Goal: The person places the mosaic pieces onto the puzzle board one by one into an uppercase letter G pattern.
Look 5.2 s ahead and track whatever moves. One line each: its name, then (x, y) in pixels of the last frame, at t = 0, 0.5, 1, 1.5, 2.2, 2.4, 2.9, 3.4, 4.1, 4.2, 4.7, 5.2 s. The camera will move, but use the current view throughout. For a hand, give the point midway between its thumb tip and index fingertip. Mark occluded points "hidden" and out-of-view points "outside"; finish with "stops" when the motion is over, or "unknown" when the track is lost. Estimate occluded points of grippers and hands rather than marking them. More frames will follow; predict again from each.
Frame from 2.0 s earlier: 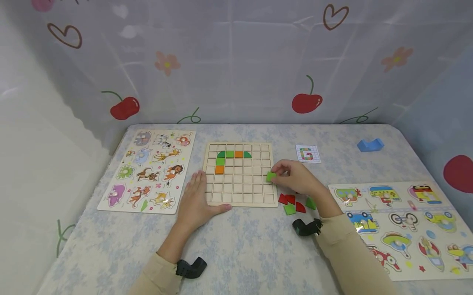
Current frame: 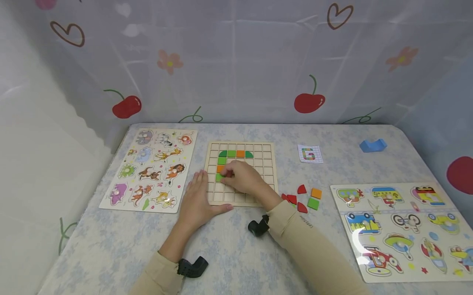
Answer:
red quarter-circle tile: (302, 190) (302, 190) (302, 190) (302, 190) (301, 189) (299, 187) (298, 185) (264, 178) (222, 183) (219, 183) stops
right hand: (223, 180) (233, 176) (276, 180) (307, 188) (302, 190) (300, 188) (300, 187) (265, 180) (223, 185) (221, 186) (221, 188) (225, 189)

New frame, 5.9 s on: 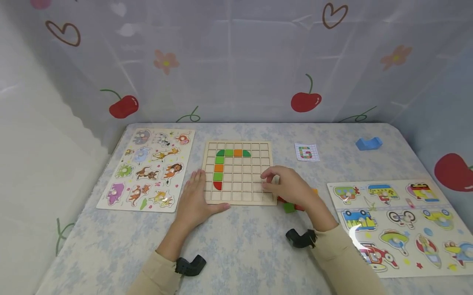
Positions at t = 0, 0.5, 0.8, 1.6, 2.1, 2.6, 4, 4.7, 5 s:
light green square tile: (289, 208) (289, 208) (288, 208) (289, 202) (284, 192) (254, 181) (227, 185) stops
right hand: (264, 183) (291, 204) (293, 208) (292, 203) (286, 192) (255, 181) (229, 186) (249, 185) (281, 186)

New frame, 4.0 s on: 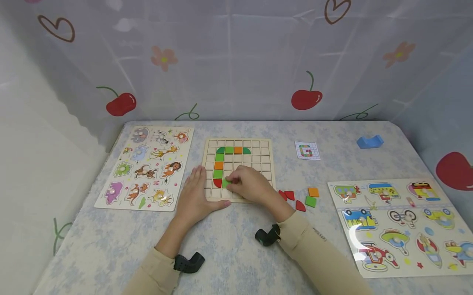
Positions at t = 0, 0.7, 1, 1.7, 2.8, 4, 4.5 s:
orange square tile: (313, 192) (313, 192) (313, 192) (313, 192) (293, 181) (238, 183) (237, 184)
right hand: (228, 185) (249, 184) (281, 186) (313, 192) (293, 182) (238, 184) (241, 185)

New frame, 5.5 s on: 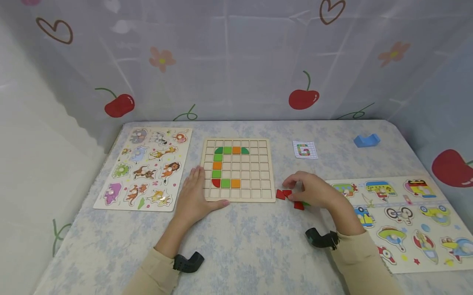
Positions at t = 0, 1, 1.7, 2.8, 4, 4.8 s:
red quarter-circle tile: (287, 193) (288, 187) (285, 182) (246, 182) stops
right hand: (288, 192) (290, 188) (285, 184) (246, 184) (274, 182) (307, 198)

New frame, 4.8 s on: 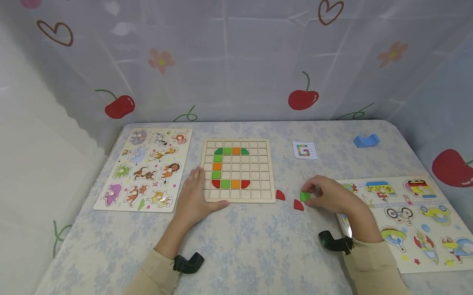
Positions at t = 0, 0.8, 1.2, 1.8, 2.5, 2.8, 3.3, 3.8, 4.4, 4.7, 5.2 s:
light green square tile: (305, 197) (271, 177) (249, 173) (245, 175) stops
red quarter-circle tile: (280, 196) (280, 196) (280, 196) (280, 196) (280, 196) (280, 196) (280, 195) (281, 189) (255, 167) (247, 165) (245, 166)
right hand: (306, 198) (272, 177) (250, 172) (246, 176) (277, 184) (282, 193) (282, 196) (283, 190) (257, 168) (248, 165) (246, 166)

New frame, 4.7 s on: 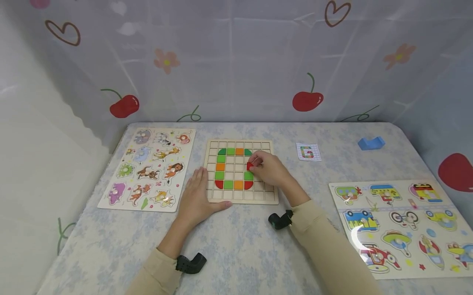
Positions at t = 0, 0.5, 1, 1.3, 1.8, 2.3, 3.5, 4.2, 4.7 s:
red quarter-circle tile: (301, 207) (301, 207) (301, 207) (301, 207) (301, 207) (300, 206) (293, 192) (288, 188) (263, 172)
right hand: (251, 166) (249, 167) (252, 170) (262, 173) (291, 190) (301, 204) (295, 194) (290, 190) (265, 173)

